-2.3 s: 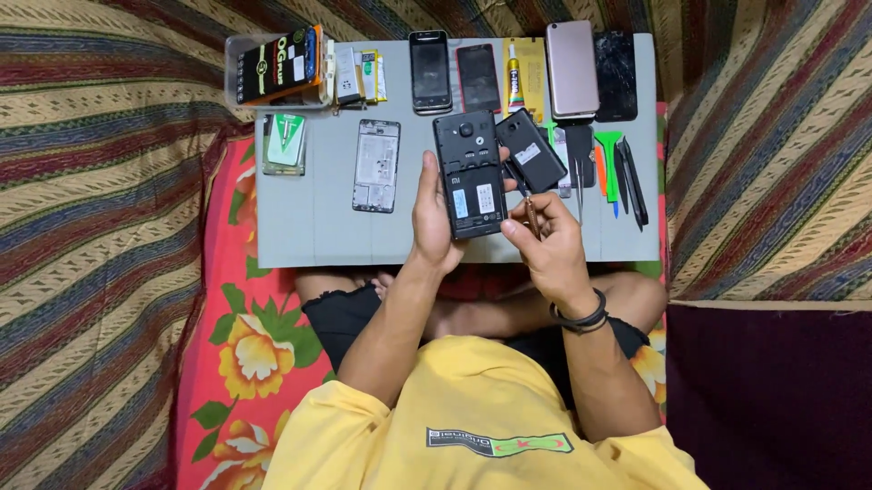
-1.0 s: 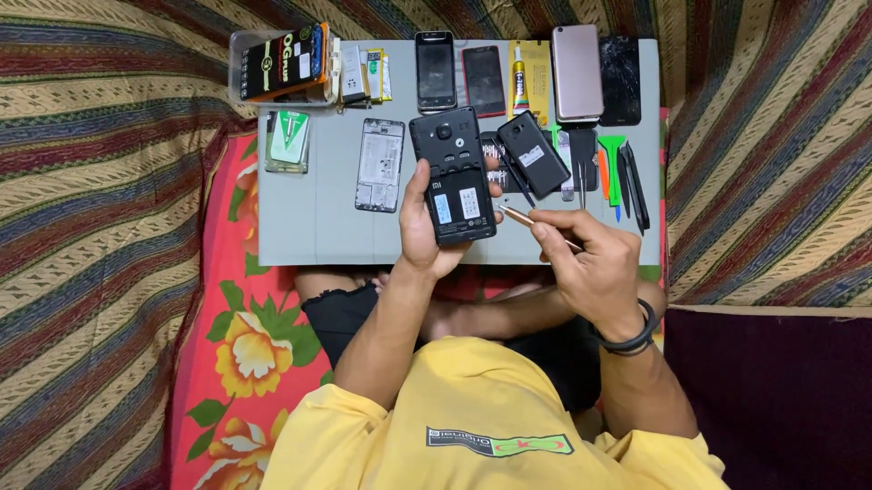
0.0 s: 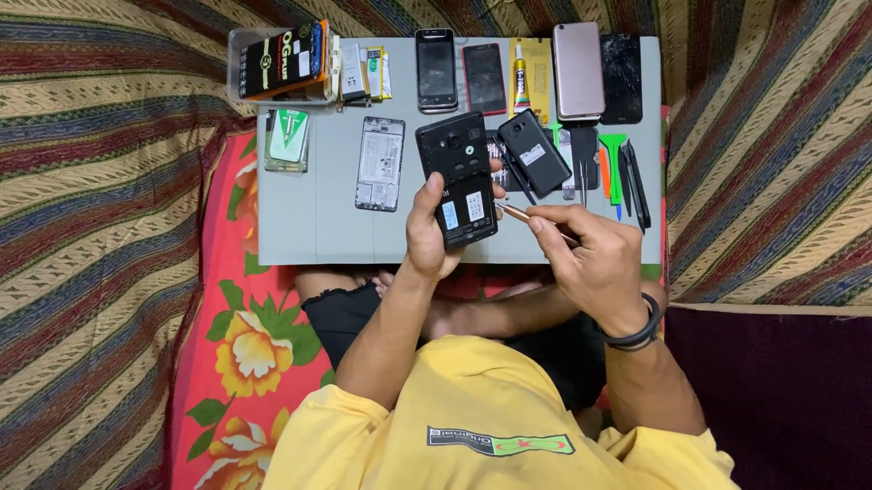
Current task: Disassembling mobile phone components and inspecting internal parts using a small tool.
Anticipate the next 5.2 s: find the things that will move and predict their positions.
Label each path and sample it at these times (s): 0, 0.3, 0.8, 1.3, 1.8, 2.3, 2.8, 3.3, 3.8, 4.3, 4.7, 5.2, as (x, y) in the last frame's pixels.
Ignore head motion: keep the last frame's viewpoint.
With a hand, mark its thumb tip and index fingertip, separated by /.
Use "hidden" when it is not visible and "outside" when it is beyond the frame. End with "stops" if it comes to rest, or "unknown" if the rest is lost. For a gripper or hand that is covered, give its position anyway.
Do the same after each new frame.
black smartphone with back cover removed: (458, 180) (465, 182) (458, 179) (457, 179) (454, 179) (456, 181) (451, 181) (449, 180) (444, 181) (343, 176) (317, 184) (329, 182)
small metal precision screwdriver: (538, 225) (532, 215) (523, 208) (522, 205) (521, 205) (519, 203) (514, 202) (511, 204) (505, 202) (446, 189) (401, 180) (432, 185)
left hand: (430, 173)/(476, 154) (452, 189)/(482, 166) (445, 183)/(475, 161) (445, 184)/(472, 164) (441, 182)/(470, 164) (447, 181)/(472, 164) (440, 181)/(466, 166) (440, 178)/(468, 162) (436, 177)/(461, 160) (321, 169)/(346, 154) (291, 177)/(319, 163) (306, 173)/(334, 161)
right hand: (538, 215)/(526, 210) (528, 210)/(530, 209) (509, 204)/(516, 204) (509, 207)/(507, 200) (506, 208)/(510, 197) (503, 206)/(509, 198) (503, 199)/(515, 201) (490, 211)/(500, 195) (486, 208)/(484, 197) (430, 192)/(422, 177) (393, 178)/(385, 169) (423, 186)/(419, 170)

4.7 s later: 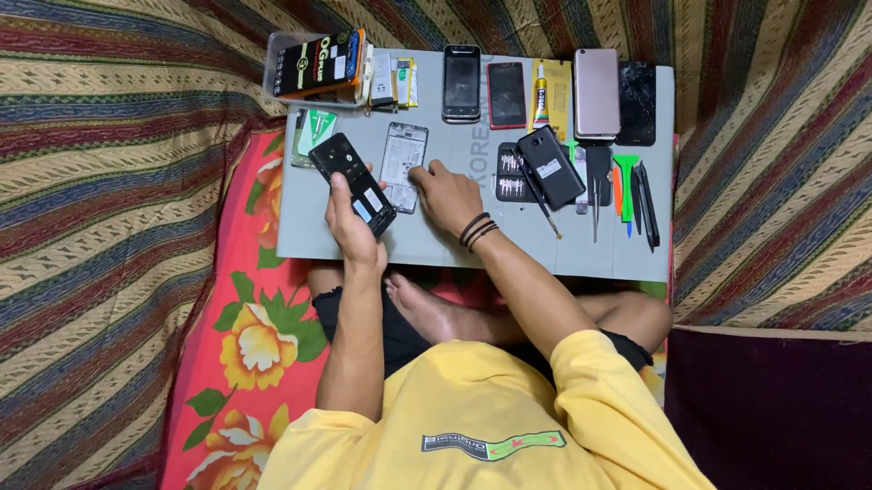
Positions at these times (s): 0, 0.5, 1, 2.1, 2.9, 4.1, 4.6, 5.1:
black smartphone with back cover removed: (354, 185) (367, 183) (426, 163) (444, 170) (452, 173) (456, 176) stops
small metal precision screwdriver: (431, 188) (461, 195) (523, 221) stops
left hand: (332, 175)/(358, 165) (347, 173)/(373, 164) (390, 148)/(431, 127) (422, 170)/(453, 146) (428, 166)/(461, 150) (438, 169)/(467, 154) stops
right hand: (423, 185)/(415, 176) (452, 194)/(449, 179) (518, 224)/(511, 213) (519, 208)/(524, 222) (514, 217)/(527, 222) (512, 213)/(520, 210) (509, 224)/(513, 209) (509, 219)/(509, 219)

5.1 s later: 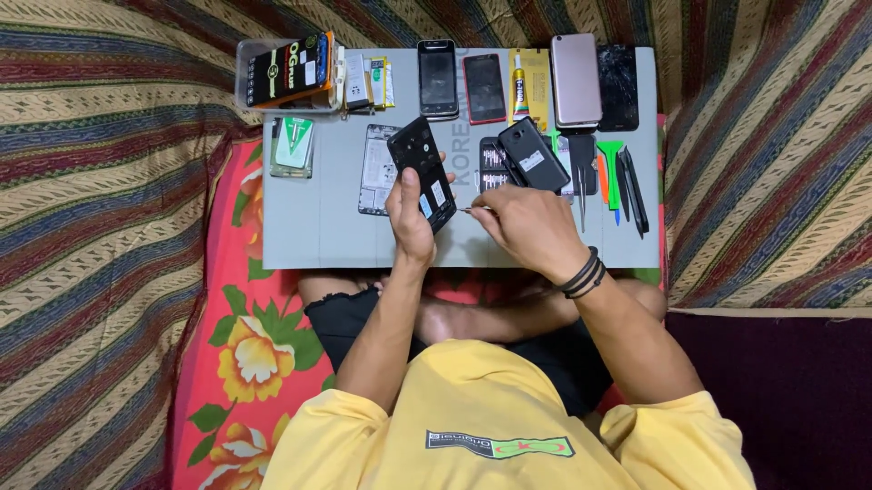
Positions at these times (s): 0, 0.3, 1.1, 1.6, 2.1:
black smartphone with back cover removed: (424, 176) (422, 175) (410, 175) (401, 179) (406, 205)
small metal precision screwdriver: (493, 211) (492, 210) (483, 208) (495, 211) (517, 211)
left hand: (406, 169)/(432, 154) (405, 167)/(431, 153) (389, 165)/(417, 151) (382, 167)/(404, 157) (406, 200)/(414, 189)
right hand: (480, 211)/(481, 211) (479, 212)/(478, 209) (471, 209)/(469, 202) (484, 211)/(480, 200) (506, 214)/(511, 209)

